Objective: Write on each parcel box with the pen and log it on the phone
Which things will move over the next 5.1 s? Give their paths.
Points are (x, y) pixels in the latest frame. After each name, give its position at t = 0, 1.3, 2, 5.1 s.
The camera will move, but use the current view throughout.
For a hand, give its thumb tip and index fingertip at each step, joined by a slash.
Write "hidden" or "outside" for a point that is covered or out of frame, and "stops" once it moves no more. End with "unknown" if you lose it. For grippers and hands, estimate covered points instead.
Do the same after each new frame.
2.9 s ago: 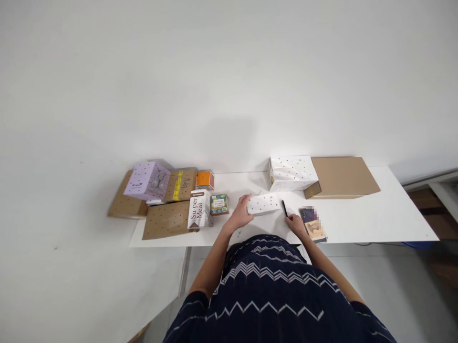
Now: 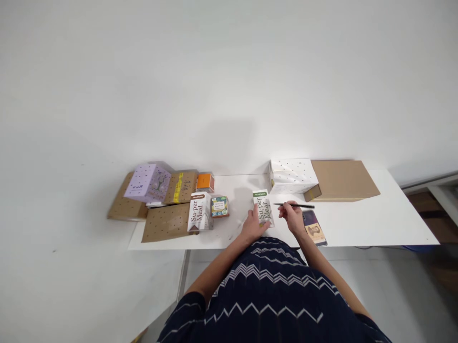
black pen: (295, 205) (273, 206) (288, 207) hidden
smartphone with patterned case: (313, 228) (313, 228) (313, 228) (274, 215)
left hand: (269, 223)/(257, 205) (270, 227)/(267, 231) (275, 232)/(278, 220) unknown
right hand: (283, 203)/(287, 207) (264, 200)/(262, 203) (283, 211)/(283, 215) (281, 208)/(266, 209)

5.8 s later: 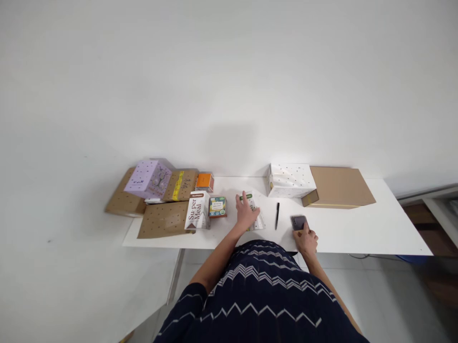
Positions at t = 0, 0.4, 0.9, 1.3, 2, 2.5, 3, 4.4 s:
white Super Meal box with green label: (251, 211) (250, 194) (265, 177) stops
small colorful box with orange ends: (218, 207) (218, 207) (218, 207) (221, 203) (256, 212) (264, 204) (260, 205) (263, 215)
left hand: (258, 209)/(245, 193) (252, 195)/(241, 181) (267, 192)/(263, 181) (229, 203)/(220, 193) (254, 217)/(244, 200) (263, 220)/(250, 189) (262, 219)/(248, 192) (251, 207)/(255, 212)
right hand: (296, 230)/(306, 223) (298, 225)/(306, 220) (298, 227)/(305, 220) (299, 225)/(305, 219) (273, 219)/(271, 216) (276, 211)/(268, 204) (273, 214)/(268, 204) (272, 208)/(264, 211)

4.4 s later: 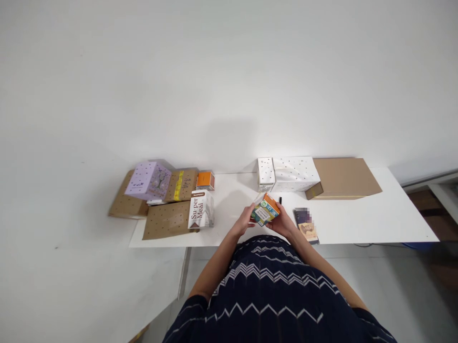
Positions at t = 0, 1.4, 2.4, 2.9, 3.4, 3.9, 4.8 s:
black pen: (281, 201) (303, 211) (283, 211) (283, 209) (279, 205) stops
small colorful box with orange ends: (266, 211) (252, 201) (262, 209) (262, 207) stops
left hand: (253, 203)/(258, 208) (241, 201)/(249, 201) (259, 219)/(252, 203) (264, 215)/(259, 201) stops
right hand: (275, 203)/(267, 207) (287, 209)/(290, 211) (274, 205)/(274, 205) (272, 204)/(271, 203) (267, 202)/(267, 204) stops

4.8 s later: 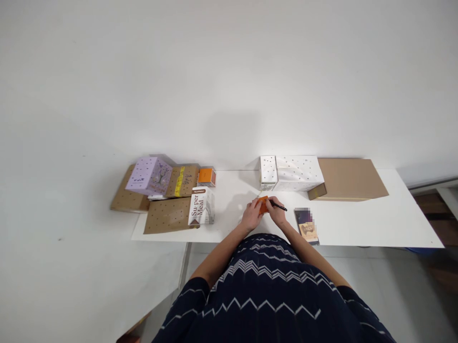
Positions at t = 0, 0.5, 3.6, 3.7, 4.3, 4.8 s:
smartphone with patterned case: (306, 226) (306, 226) (268, 218) (269, 217) (307, 221) (305, 220)
small colorful box with orange ends: (263, 204) (264, 206) hidden (256, 215) (248, 200) (250, 176)
right hand: (267, 200)/(267, 202) (279, 209)/(279, 211) (274, 210)/(258, 212) (275, 210)/(260, 211) (304, 222)/(311, 215) (299, 223)/(310, 217)

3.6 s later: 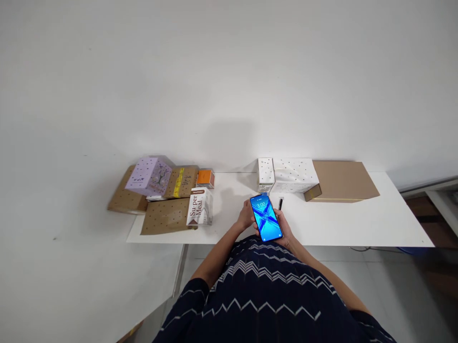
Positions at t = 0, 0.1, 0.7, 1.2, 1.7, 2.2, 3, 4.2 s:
black pen: (281, 204) (281, 204) (281, 204) (281, 204) (281, 204) (281, 204) (281, 204) (293, 208)
smartphone with patterned case: (266, 217) (267, 216) (304, 222) (302, 221) (303, 222) (303, 221) (304, 222) (307, 225)
small colorful box with orange ends: hidden (254, 215) (246, 201) (248, 177) (251, 175) stops
white Super Meal box with brown label: (199, 207) (199, 207) (199, 207) (199, 207) (198, 206) (224, 208) (240, 212) (247, 213)
right hand: (271, 209)/(256, 211) (273, 209)/(258, 211) (301, 223)/(308, 216) (296, 224)/(307, 218) (297, 226)/(307, 219) (297, 226)/(307, 219) (297, 227)/(307, 220) (278, 216)/(278, 219)

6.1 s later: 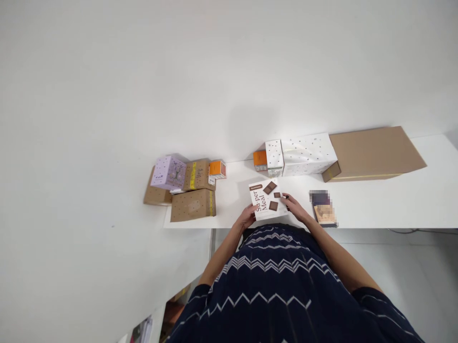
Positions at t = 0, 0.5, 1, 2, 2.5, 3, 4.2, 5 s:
black pen: (284, 197) (291, 193) (290, 195) (300, 189) (282, 195) (277, 196) (298, 190) (289, 195)
left hand: (260, 206)/(262, 202) (264, 210)/(258, 193) (250, 196)/(249, 190) (273, 206)/(273, 197) (270, 206)/(271, 200) (269, 206)/(270, 201) (269, 206)/(269, 204) (266, 199)/(256, 184)
right hand: (282, 197)/(280, 194) (286, 192)/(282, 187) (282, 193)/(281, 191) (304, 176)/(287, 185) (269, 193)/(266, 193) (267, 194)/(265, 196) (294, 196)/(296, 200) (311, 204)/(327, 197)

